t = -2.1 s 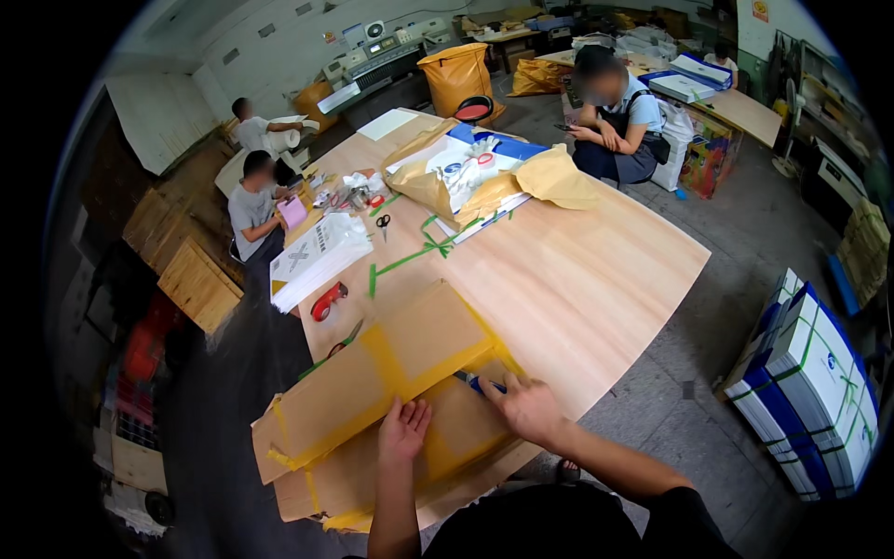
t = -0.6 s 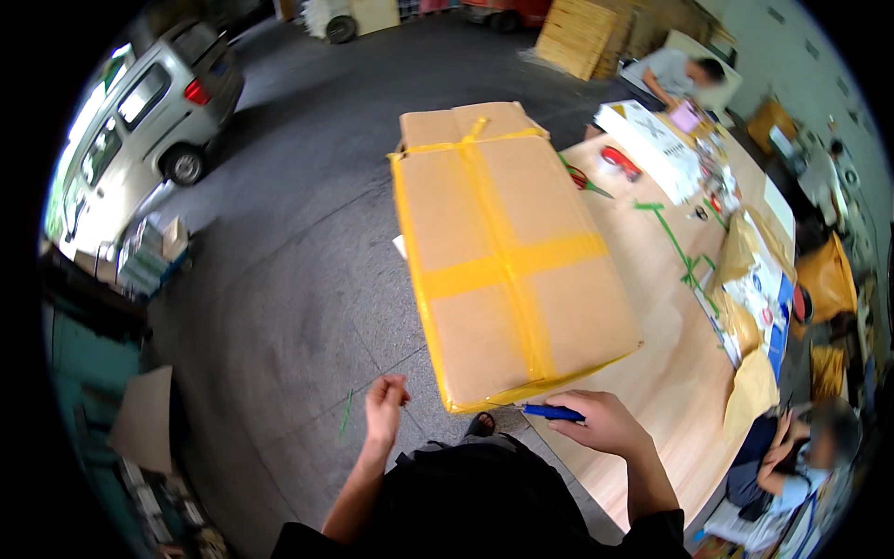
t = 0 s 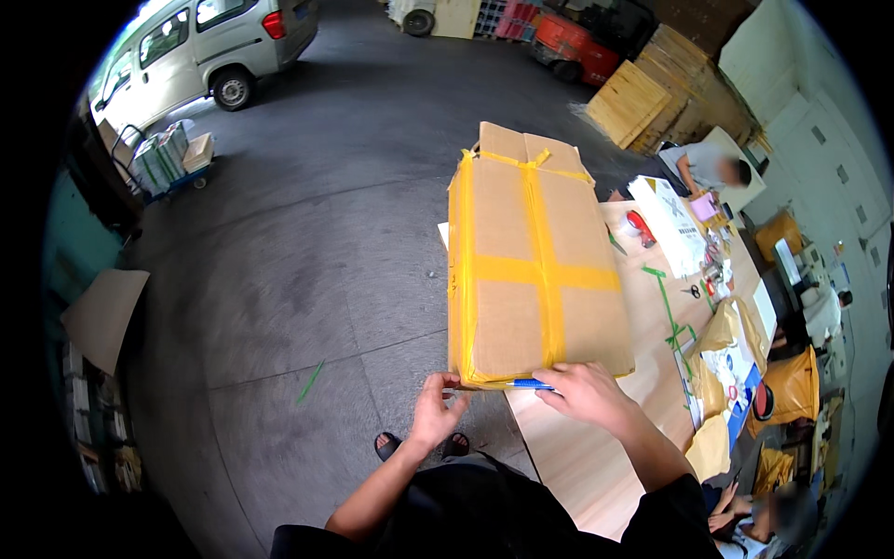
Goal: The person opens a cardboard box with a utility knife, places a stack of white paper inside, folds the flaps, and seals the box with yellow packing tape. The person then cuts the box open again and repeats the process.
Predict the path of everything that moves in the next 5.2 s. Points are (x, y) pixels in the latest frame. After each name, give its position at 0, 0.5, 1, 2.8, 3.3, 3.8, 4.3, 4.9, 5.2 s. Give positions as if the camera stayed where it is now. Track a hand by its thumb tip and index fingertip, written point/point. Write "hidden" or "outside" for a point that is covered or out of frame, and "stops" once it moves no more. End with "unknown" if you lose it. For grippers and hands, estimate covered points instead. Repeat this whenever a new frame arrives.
cardboard box with yellow tape: (538, 268) (541, 271) (553, 278) (543, 275) (541, 275) (540, 272) (543, 284) (537, 282) (533, 283)
blue utility knife: (525, 384) (538, 378) (509, 391) (592, 401) (570, 409) (572, 406) (573, 417) (614, 383) (483, 375)
left hand: (467, 396)/(455, 382) (478, 388)/(438, 368) (487, 388)/(449, 368) (444, 374)/(447, 361) (437, 364)/(440, 355) (432, 378)/(437, 360) (435, 385)/(437, 370) (492, 391)/(451, 382) (507, 391)/(471, 377)
right hand: (546, 393)/(545, 378) (556, 378)/(558, 376) (532, 396)/(528, 393) (592, 413)/(588, 398) (572, 420)/(569, 408) (580, 418)/(579, 406) (579, 427)/(578, 416) (612, 403)/(608, 391) (500, 387)/(502, 369)

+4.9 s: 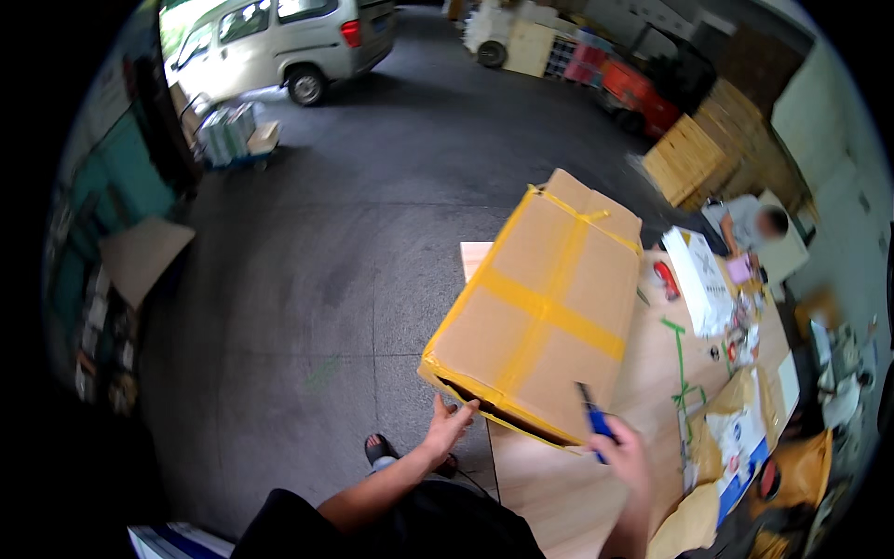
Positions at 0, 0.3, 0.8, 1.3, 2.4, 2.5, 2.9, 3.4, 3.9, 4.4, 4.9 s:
cardboard box with yellow tape: (542, 307) (539, 309) (543, 312) (543, 306) (553, 312) (553, 313) (564, 323) (570, 309) (572, 315) (572, 315) (565, 310)
blue utility knife: (596, 419) (457, 383) (470, 393) (476, 401) (462, 391) (467, 393) (484, 405) (530, 459) (530, 422) (547, 444) (577, 425)
left hand: (476, 403)/(443, 389) (492, 408)/(464, 390) (503, 412)/(495, 406) (504, 417)/(502, 410) (513, 418)/(507, 415) (512, 423)/(510, 420) (488, 449)/(495, 476) (489, 373)/(504, 335) (489, 393)/(518, 361) (493, 400)/(517, 366) (488, 406)/(511, 385)
right hand: (589, 439)/(589, 428) (481, 398)/(487, 381) (489, 409)/(505, 404) (494, 410)/(507, 402) (484, 408)/(497, 402) (486, 408)/(499, 401) (492, 419)/(506, 408) (519, 465)/(515, 474) (505, 435)/(515, 444) (517, 432)/(520, 439) (557, 420)/(578, 426)

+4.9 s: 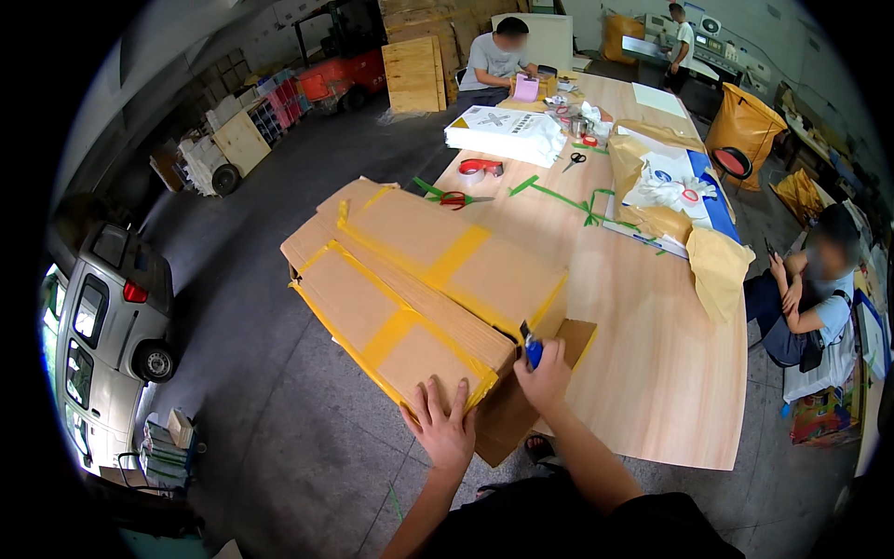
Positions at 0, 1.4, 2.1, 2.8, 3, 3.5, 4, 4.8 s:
cardboard box with yellow tape: (426, 296) (445, 325) (457, 320) (448, 323) (457, 311) (467, 305) (493, 319) (468, 314)
blue utility knife: (532, 349) (592, 383) (663, 396) (684, 408) stops
left hand: (473, 411)/(463, 384) (447, 447)/(448, 442) (497, 402)/(486, 408) (429, 492)/(428, 490) outside (343, 510)/(345, 510) (278, 425)/(282, 426) (301, 264)/(305, 270)
right hand: (524, 357)/(541, 342) (594, 393)/(598, 372) (654, 401)/(664, 388) (550, 432)/(559, 404) (484, 411)/(487, 373) (492, 403)/(497, 359) (499, 428)/(520, 378) (349, 294)/(353, 302)

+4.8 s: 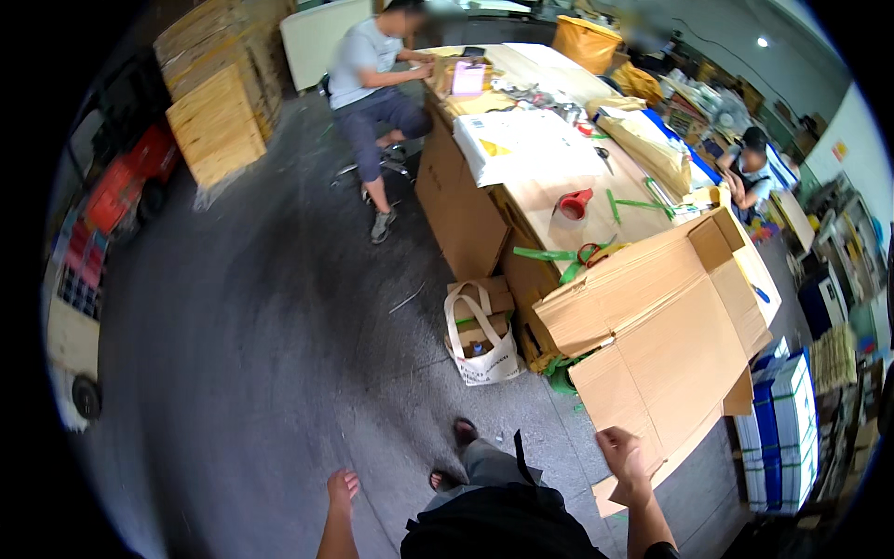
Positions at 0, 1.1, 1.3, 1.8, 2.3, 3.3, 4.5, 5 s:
stack of white paper packs: (517, 143) (522, 147) (515, 146) (471, 142) (464, 149) (516, 147) (520, 137) (523, 133)
left hand: (343, 470)/(350, 471) (465, 169)/(471, 183) (451, 172)/(459, 186) (402, 152)/(417, 167) (417, 131)/(423, 148) (483, 134)/(496, 139) (486, 111)/(500, 102) (488, 95)/(506, 101)
right hand: (600, 435)/(602, 436) (459, 232)/(466, 237) (486, 212)/(489, 219) (527, 170)/(526, 198) (508, 212)/(489, 217) (493, 219)/(530, 228) (518, 225)/(549, 233) (519, 227)/(548, 237)

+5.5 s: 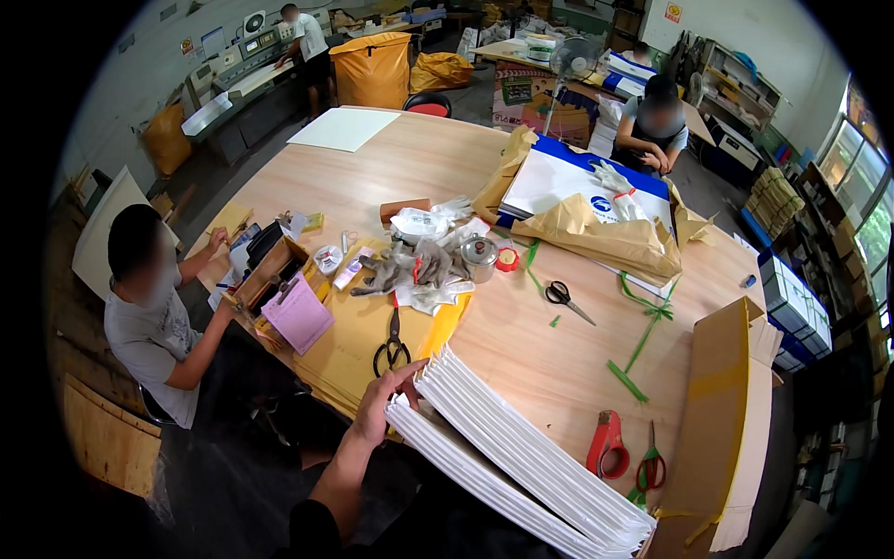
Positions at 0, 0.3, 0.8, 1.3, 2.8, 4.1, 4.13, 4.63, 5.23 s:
stack of white paper packs: (514, 458) (514, 458) (517, 456) (517, 456) outside (777, 520) (779, 512) (787, 454) (737, 434)
left hand: (384, 369)/(423, 369) (390, 371)/(423, 372) (392, 365)/(423, 374) (396, 365)/(425, 374) outside (774, 493)/(762, 493) (775, 491)/(763, 490) (764, 483)/(758, 476) (731, 487)/(720, 477)
right hand: (558, 500)/(585, 476) (558, 500)/(584, 477) (558, 501)/(584, 478) (559, 503)/(584, 481) outside (785, 545)/(774, 541) (789, 537)/(778, 534) (815, 424)/(798, 430) (750, 370)/(734, 382)

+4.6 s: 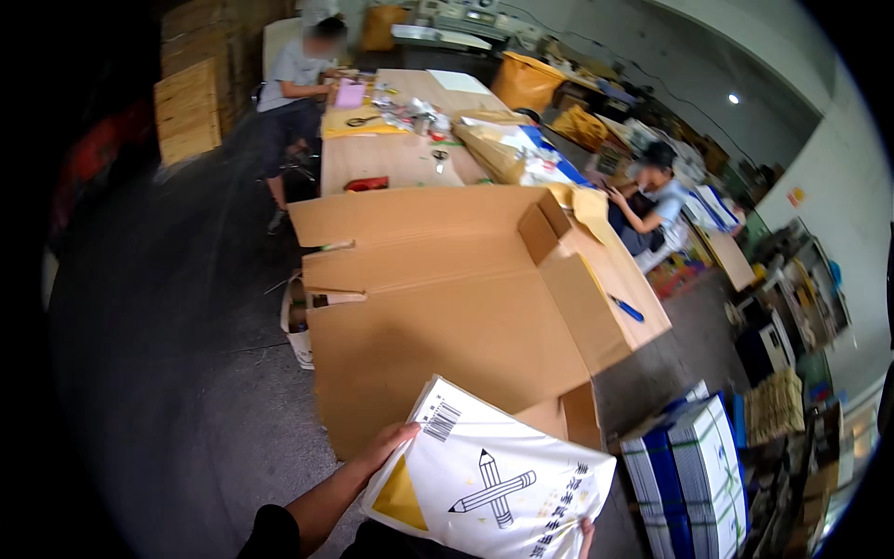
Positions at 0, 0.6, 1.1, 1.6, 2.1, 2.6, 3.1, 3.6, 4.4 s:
stack of white paper packs: (492, 482) (453, 346) (460, 347) (458, 347) (456, 348) (456, 347) stops
left hand: (412, 429)/(426, 437) (378, 343)/(391, 349) (390, 335)/(403, 349) (388, 333)/(403, 347) (381, 337)/(398, 348) (371, 347)/(385, 356) (361, 338)/(380, 355) (366, 344)/(381, 349) (380, 359)/(400, 360)
right hand: (581, 515)/(553, 504) (532, 322)/(511, 329) (541, 313)/(521, 324) (542, 311)/(521, 321) (538, 315)/(516, 326) (536, 319)/(517, 326) (537, 317)/(517, 326) (523, 327)/(507, 338) (564, 316)/(546, 318)

